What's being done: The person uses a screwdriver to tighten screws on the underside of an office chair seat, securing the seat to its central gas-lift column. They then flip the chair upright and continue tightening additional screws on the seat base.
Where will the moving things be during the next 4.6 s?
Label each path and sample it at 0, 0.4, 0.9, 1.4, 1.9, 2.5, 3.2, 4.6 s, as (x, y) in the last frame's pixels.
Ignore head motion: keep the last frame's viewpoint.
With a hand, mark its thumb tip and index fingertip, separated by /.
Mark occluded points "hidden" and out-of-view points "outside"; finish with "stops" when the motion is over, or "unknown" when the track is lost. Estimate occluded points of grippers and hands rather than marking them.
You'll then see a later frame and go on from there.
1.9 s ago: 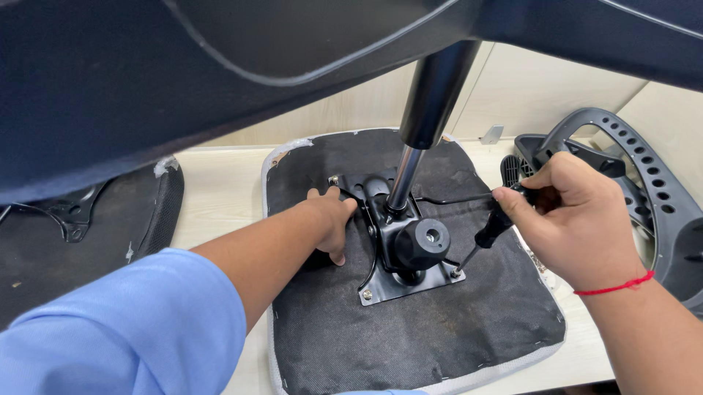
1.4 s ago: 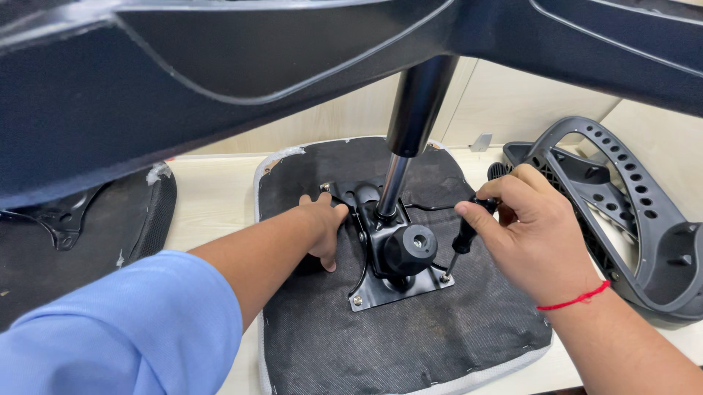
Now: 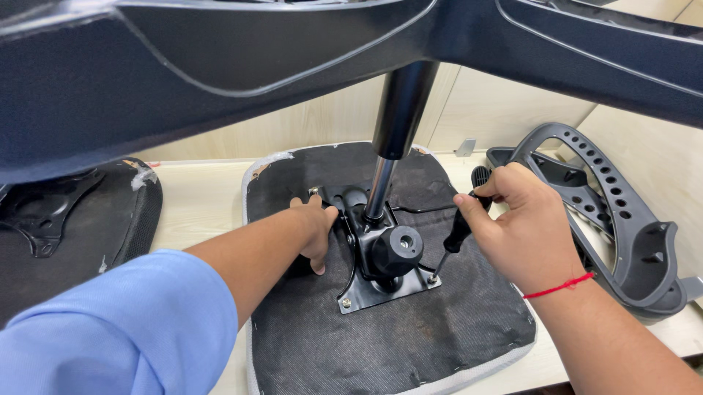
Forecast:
right hand: (460, 199)/(482, 199) (462, 203)/(484, 203) (460, 208)/(491, 212) (462, 202)/(465, 189) (459, 203)/(462, 192) (447, 204)/(479, 204) (462, 203)/(470, 194) (461, 206)/(477, 203)

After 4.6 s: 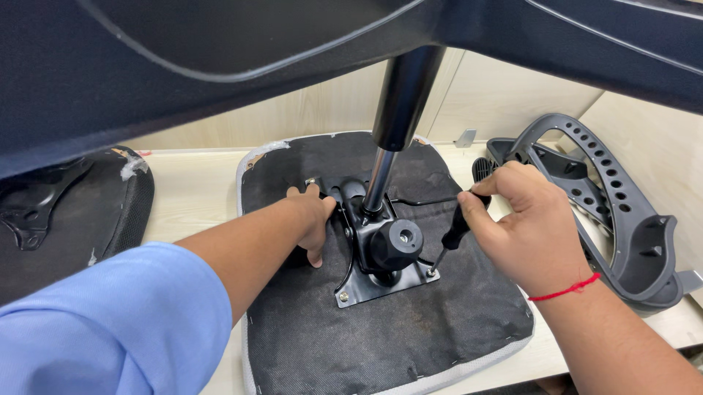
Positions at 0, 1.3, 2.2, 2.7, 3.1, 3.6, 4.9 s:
right hand: (463, 199)/(479, 197) (475, 202)/(485, 198) (477, 204)/(470, 193) (468, 176)/(475, 183) (469, 213)/(467, 199) (466, 202)/(463, 199) (474, 211)/(467, 200)

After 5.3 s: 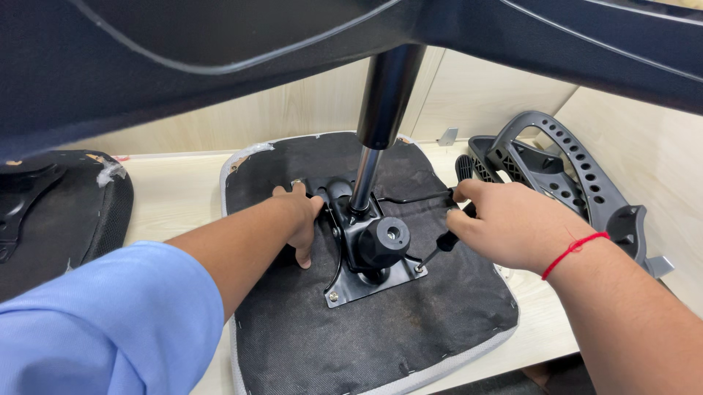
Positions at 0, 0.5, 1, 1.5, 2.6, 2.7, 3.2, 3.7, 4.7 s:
right hand: (462, 218)/(466, 202) (454, 204)/(462, 201) (470, 211)/(464, 195) (463, 204)/(479, 215) (457, 204)/(461, 198) (455, 205)/(476, 212) (452, 210)/(448, 196) (462, 205)/(465, 192) (466, 212)/(468, 207)

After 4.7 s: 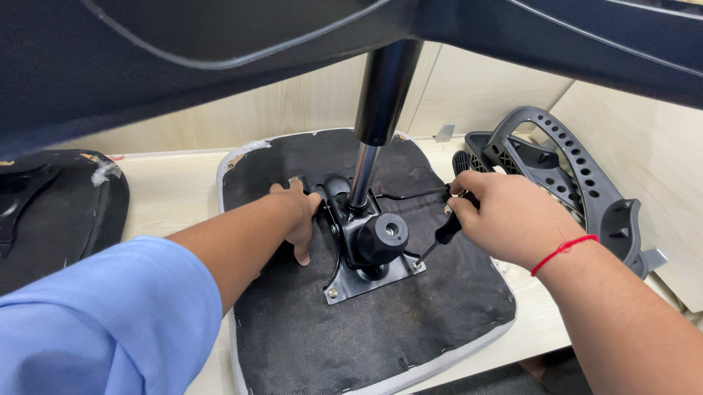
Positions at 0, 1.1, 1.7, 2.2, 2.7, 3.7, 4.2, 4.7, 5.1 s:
black-handled screwdriver: (449, 228) (457, 223) (452, 226) (444, 229) (379, 247) (349, 241) stops
left hand: (304, 268)/(312, 202) (366, 273)/(375, 212) (324, 289)/(305, 289) (327, 288)/(307, 287) (328, 293)/(310, 288) stops
right hand: (462, 206)/(464, 202) (469, 196)/(474, 186) (474, 221)/(472, 189) (448, 223)/(462, 188) (390, 243)/(406, 203) (363, 239)/(355, 224) (354, 236)/(362, 225) (353, 237)/(379, 229) (359, 230)/(387, 223)

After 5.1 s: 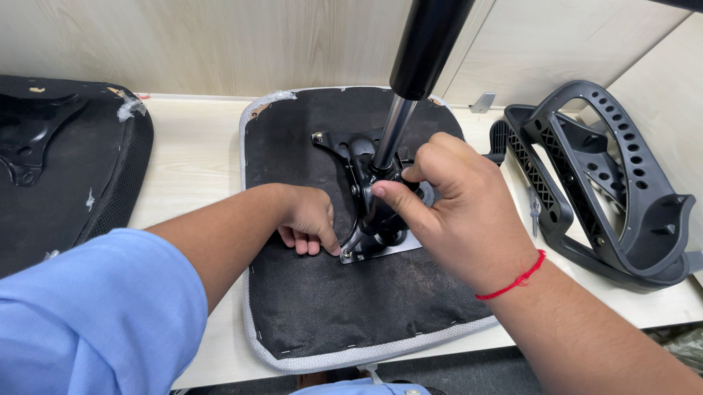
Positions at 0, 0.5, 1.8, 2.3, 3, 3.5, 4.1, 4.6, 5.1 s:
black-handled screwdriver: (377, 206) (377, 201) (377, 196) (373, 208) (393, 201) (521, 115) (442, 96) (437, 94) (448, 68)
left hand: (337, 255)/(323, 246) (338, 255)/(323, 246) (343, 260)/(344, 250) (345, 262)/(336, 247) (345, 259)/(344, 249) (352, 190)/(347, 190) (379, 128)/(390, 145) (383, 131)/(387, 155) (383, 130)/(386, 156)
right hand: (386, 192)/(417, 188) (383, 186)/(409, 174) (366, 204)/(392, 188) (360, 201)/(373, 186) (398, 202)/(405, 160) (560, 95)/(602, 74) (454, 90)/(482, 62) (447, 87)/(474, 60) (440, 78)/(458, 54)

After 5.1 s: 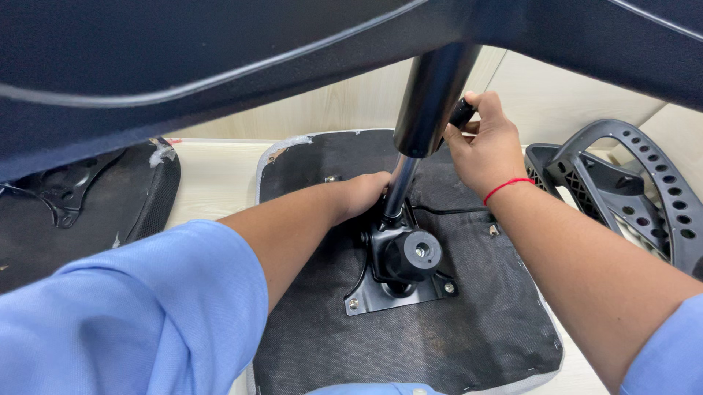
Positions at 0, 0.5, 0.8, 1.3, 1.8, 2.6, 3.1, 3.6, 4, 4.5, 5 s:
black-handled screwdriver: (457, 117) (450, 109) (452, 106) (453, 102) (453, 97) (439, 123) (439, 125) (440, 124) (436, 122) (436, 125) (437, 134)
left hand: (394, 178)/(399, 201) (385, 169)/(402, 167) (431, 172)/(422, 183) (546, 6)/(588, 37) (523, 90)/(545, 113) (407, 193)/(388, 188) (410, 196)/(389, 186) stops
right hand: (450, 127)/(467, 104) (444, 109)/(448, 104) (448, 106)/(451, 100) (446, 106)/(445, 102) (457, 95)/(445, 94) (457, 104)/(451, 91) (446, 100)/(446, 97) (450, 94)/(451, 89) (442, 91)/(440, 86) (439, 81)/(439, 84) (442, 99)/(452, 96)

